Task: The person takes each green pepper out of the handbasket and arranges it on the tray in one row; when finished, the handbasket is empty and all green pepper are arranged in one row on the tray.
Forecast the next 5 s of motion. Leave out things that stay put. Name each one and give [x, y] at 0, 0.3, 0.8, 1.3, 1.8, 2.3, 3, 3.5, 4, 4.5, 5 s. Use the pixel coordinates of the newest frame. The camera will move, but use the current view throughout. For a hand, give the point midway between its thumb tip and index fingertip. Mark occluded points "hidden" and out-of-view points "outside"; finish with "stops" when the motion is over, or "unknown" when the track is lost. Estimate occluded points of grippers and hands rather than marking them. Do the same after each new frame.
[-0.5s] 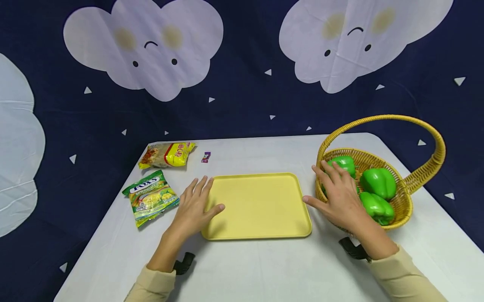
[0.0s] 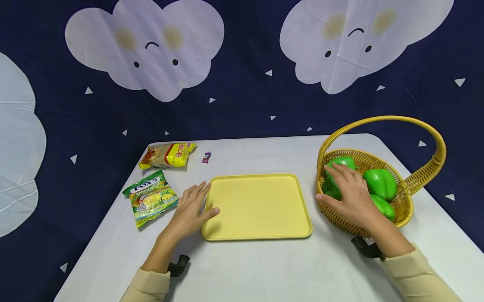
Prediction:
left hand: [215, 196] [213, 199] [210, 206] [209, 210] [208, 214] stops
right hand: [322, 181] [326, 181] [333, 179] [334, 178] [335, 178] [334, 182] [333, 184] stops

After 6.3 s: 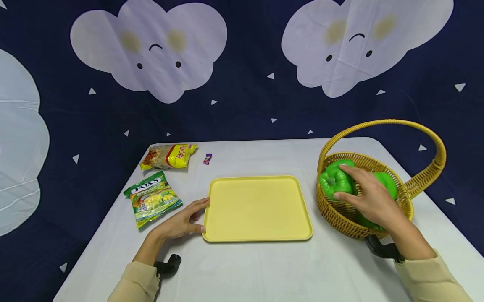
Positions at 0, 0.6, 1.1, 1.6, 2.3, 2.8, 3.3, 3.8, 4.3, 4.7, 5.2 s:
green bell pepper: [337, 182] [316, 186] [297, 188] [285, 189] [270, 192] [258, 194] [247, 197] [237, 200] [230, 202] [225, 205] [220, 207]
right hand: [338, 180] [319, 185] [302, 188] [291, 189] [275, 190] [263, 192] [252, 194] [242, 196] [233, 198] [227, 202] [222, 204]

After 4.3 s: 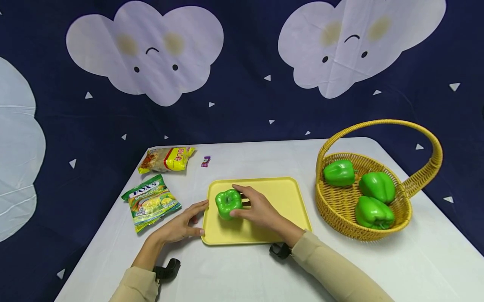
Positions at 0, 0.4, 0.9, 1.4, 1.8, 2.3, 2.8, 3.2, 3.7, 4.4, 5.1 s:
green bell pepper: [228, 204] [224, 207] [219, 209] [215, 211] [213, 212] stops
right hand: [231, 200] [226, 204] [221, 206] [217, 207] [214, 208] [213, 209] [222, 205] [237, 204] [260, 199] [297, 193] [333, 193]

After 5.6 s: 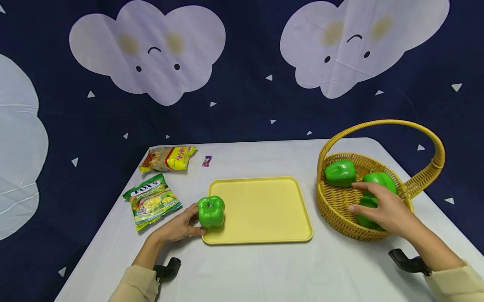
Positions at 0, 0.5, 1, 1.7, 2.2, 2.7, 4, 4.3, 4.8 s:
right hand: [352, 197] [365, 204] [369, 208] [367, 211] [364, 209] stops

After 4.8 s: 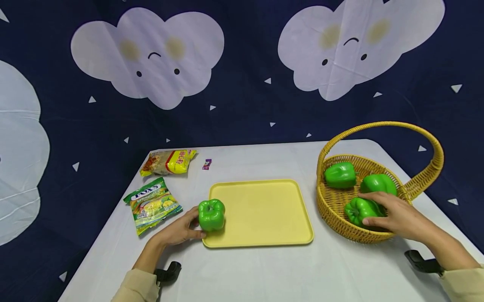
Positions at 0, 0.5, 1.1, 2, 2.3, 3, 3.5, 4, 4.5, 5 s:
green bell pepper: [363, 212] [362, 204] [356, 194] [321, 189] [306, 191] [277, 197] [263, 201] [252, 207] [245, 211] [239, 211]
right hand: [361, 208] [364, 200] [362, 193] [329, 189] [314, 191] [283, 196] [268, 200] [257, 205] [249, 208] [244, 208]

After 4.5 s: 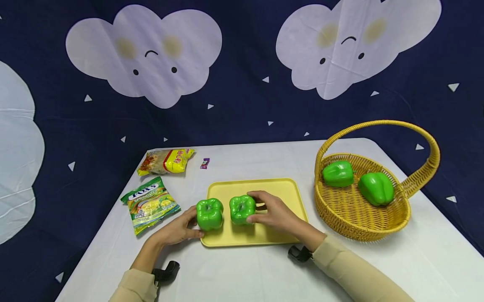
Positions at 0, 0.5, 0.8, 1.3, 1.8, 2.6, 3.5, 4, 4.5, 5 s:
right hand: [247, 207] [242, 207] [240, 206] [239, 206] [243, 204] [273, 188] [317, 177] [332, 174] [339, 166] [338, 164]

